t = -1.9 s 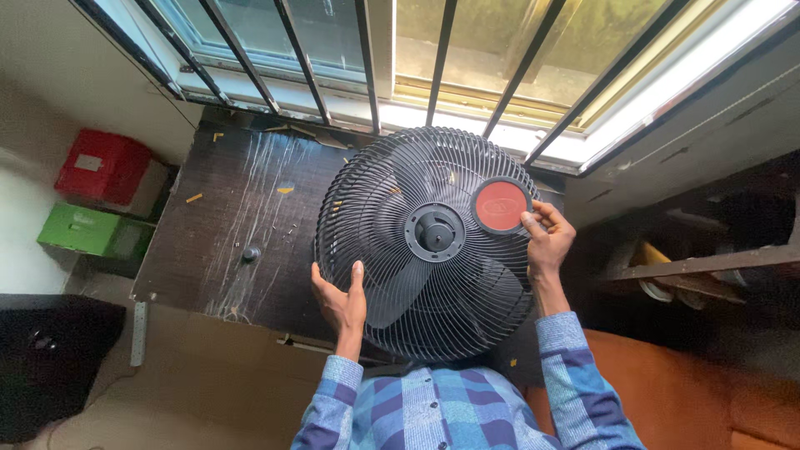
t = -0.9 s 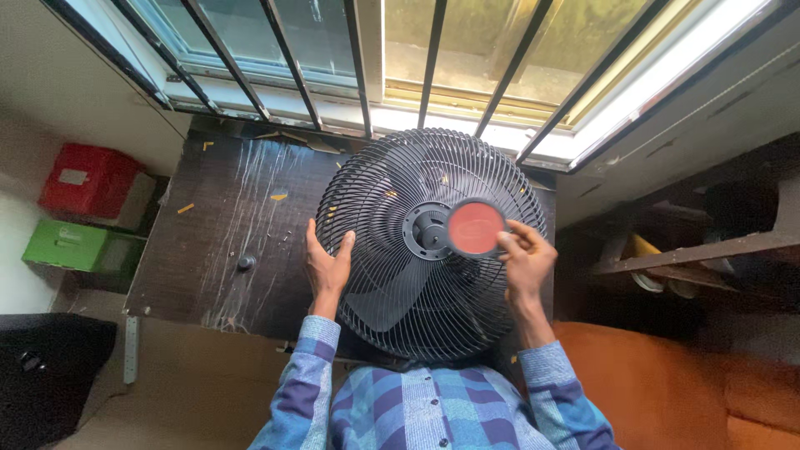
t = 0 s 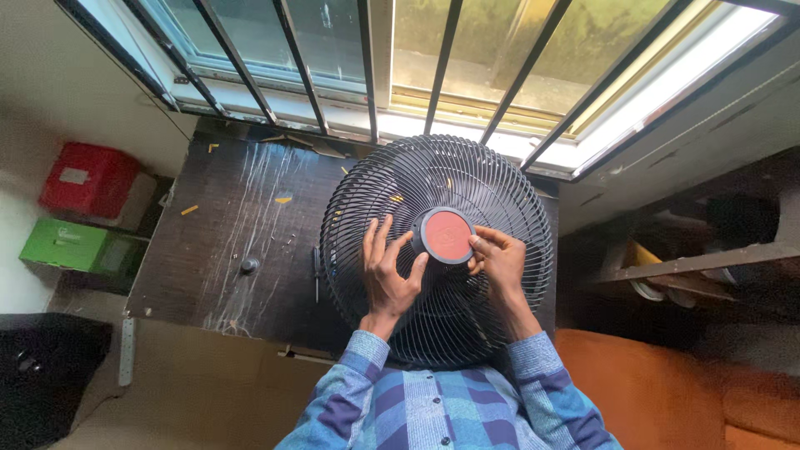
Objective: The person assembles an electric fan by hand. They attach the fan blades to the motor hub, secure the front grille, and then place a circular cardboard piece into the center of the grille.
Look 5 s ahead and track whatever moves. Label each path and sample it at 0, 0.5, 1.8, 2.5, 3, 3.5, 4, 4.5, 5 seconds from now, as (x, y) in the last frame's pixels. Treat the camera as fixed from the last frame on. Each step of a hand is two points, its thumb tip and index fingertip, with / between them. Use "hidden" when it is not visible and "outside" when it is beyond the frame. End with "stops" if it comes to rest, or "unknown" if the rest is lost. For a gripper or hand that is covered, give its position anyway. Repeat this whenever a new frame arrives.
left hand: (424, 257)/(409, 235) (421, 260)/(401, 234) (420, 249)/(408, 234) (425, 246)/(403, 230) (421, 249)/(408, 231) (420, 249)/(411, 220) (436, 232)/(426, 206) (439, 229)/(426, 210) (465, 258)/(424, 208)
right hand: (473, 237)/(472, 229) (470, 233)/(472, 224) (466, 230)/(470, 220) (470, 230)/(471, 223) (466, 223)/(466, 215) (463, 223)/(465, 214) (456, 213)/(457, 211) (451, 212)/(453, 210) (449, 213)/(451, 207)

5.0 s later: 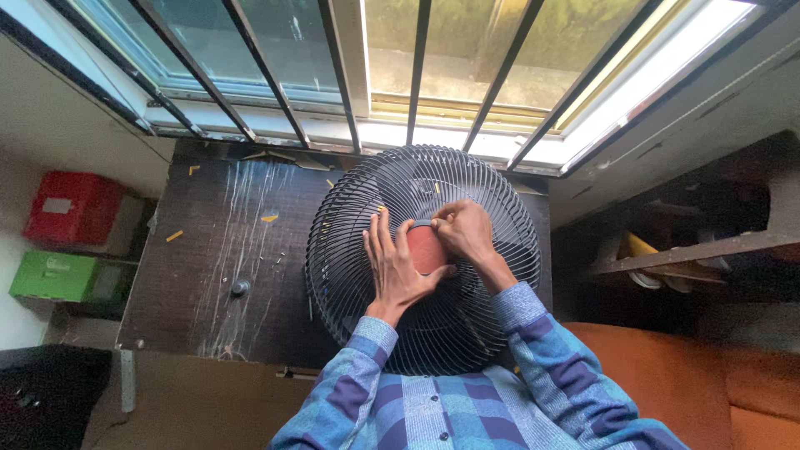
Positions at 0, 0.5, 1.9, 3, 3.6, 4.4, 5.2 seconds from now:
small clear-handled screwdriver: hidden hidden hidden hidden hidden (292, 275) (310, 264)
left hand: (452, 267)/(407, 219) (449, 266)/(407, 216) (433, 270)/(417, 234) (442, 268)/(440, 238) (482, 303)/(487, 298) (285, 285)/(281, 286) (310, 284)/(308, 282)
right hand: (433, 221)/(435, 214) (433, 220)/(452, 225) (451, 265)/(452, 243) (503, 256)/(512, 243) (518, 306)/(519, 311) (271, 276)/(277, 274) (294, 264)/(299, 265)

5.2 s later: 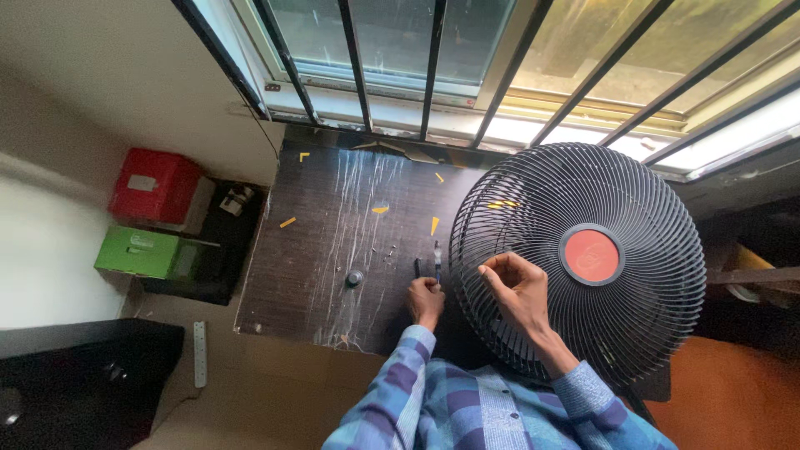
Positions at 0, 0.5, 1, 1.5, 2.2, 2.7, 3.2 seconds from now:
small clear-handled screwdriver: (438, 262) (486, 252) (648, 292) (698, 261) (683, 249) (667, 248) (677, 249)
left hand: (438, 283)/(434, 281) (468, 259)/(471, 254) (600, 286)/(593, 276) (650, 268)/(626, 224) (643, 266)/(632, 226) stops
right hand: (482, 269)/(484, 270) (495, 261)/(495, 246) (614, 289)/(615, 282) (669, 255)/(673, 250) (658, 244)/(665, 245) (643, 244)/(651, 246) (649, 245)/(655, 244)

